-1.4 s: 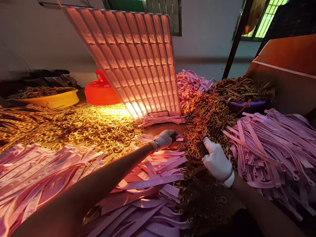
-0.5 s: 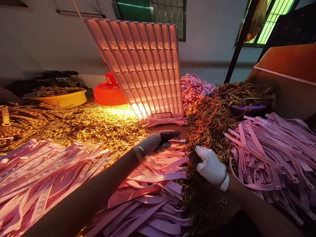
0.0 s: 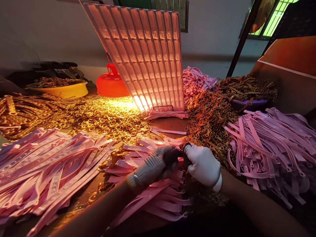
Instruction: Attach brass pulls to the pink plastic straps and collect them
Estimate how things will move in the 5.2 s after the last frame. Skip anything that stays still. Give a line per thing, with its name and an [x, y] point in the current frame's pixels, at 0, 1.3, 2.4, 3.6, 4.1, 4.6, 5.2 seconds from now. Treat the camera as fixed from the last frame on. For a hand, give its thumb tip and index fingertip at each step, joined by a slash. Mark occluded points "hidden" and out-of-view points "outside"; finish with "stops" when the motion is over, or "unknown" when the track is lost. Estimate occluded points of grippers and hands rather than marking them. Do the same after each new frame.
pink plastic strap: [160, 135] [160, 135] [160, 135] [168, 132] [168, 132] [161, 153] [159, 156]
left hand: [180, 148]/[178, 159] [165, 157]/[168, 159] [177, 148]/[177, 146] [174, 141]/[178, 139] [180, 137]/[178, 140] [184, 158]/[181, 161] [181, 156]/[177, 164]
right hand: [190, 160]/[184, 154] [192, 160]/[188, 160] [195, 144]/[189, 140] [190, 143]/[188, 147] [192, 146]/[188, 143] [192, 159]/[187, 155] [188, 165]/[183, 160]

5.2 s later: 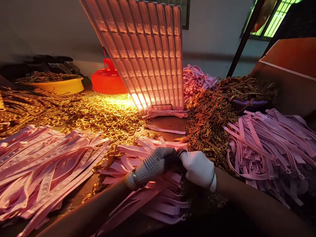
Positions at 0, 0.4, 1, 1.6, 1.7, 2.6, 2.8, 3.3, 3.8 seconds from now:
pink plastic strap: [158, 157] [157, 149] hidden hidden hidden hidden hidden hidden hidden
brass chain pull: hidden hidden [206, 141] [185, 151] [186, 151] [190, 143] [191, 146] [184, 150] [187, 156]
right hand: [187, 165]/[182, 161] [184, 162]/[183, 160] [206, 144]/[206, 143] [188, 159]/[175, 148] [187, 159]/[176, 147] [189, 149]/[190, 136] [183, 154]/[182, 140] [188, 147]/[182, 146] [187, 169]/[189, 163]

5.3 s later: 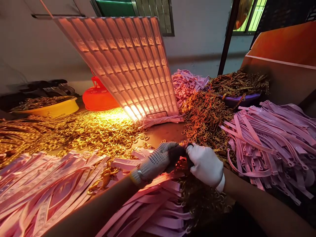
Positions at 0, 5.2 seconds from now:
left hand: [186, 148]/[179, 161] [129, 152]/[139, 147]
right hand: [196, 160]/[188, 155] [160, 177]/[162, 172]

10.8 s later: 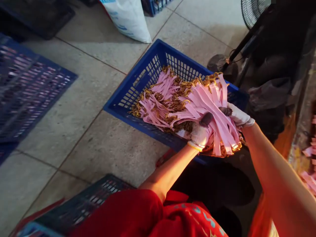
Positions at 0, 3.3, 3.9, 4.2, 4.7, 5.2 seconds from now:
right hand: [219, 110]/[210, 105] [257, 211]/[267, 199] outside outside outside outside

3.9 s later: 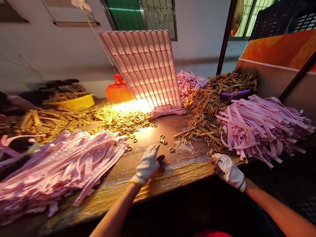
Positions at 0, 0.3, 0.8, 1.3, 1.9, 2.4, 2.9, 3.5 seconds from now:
brass chain pull: [182, 134] [182, 134] [182, 134] [182, 132] [173, 131] [173, 131] [173, 131] [183, 130]
left hand: [161, 155]/[160, 146] [163, 143]/[162, 141] [177, 127]/[177, 123] [178, 141]/[179, 137] [169, 140]/[168, 139] [156, 133]/[152, 126] [168, 133]/[168, 133] [180, 135]/[182, 135]
right hand: [214, 169]/[210, 160] [215, 167]/[211, 160] [223, 165]/[216, 160] [223, 165]/[217, 158] [224, 165]/[218, 158] [225, 164]/[217, 158] [225, 166]/[217, 158] [222, 163]/[217, 157]

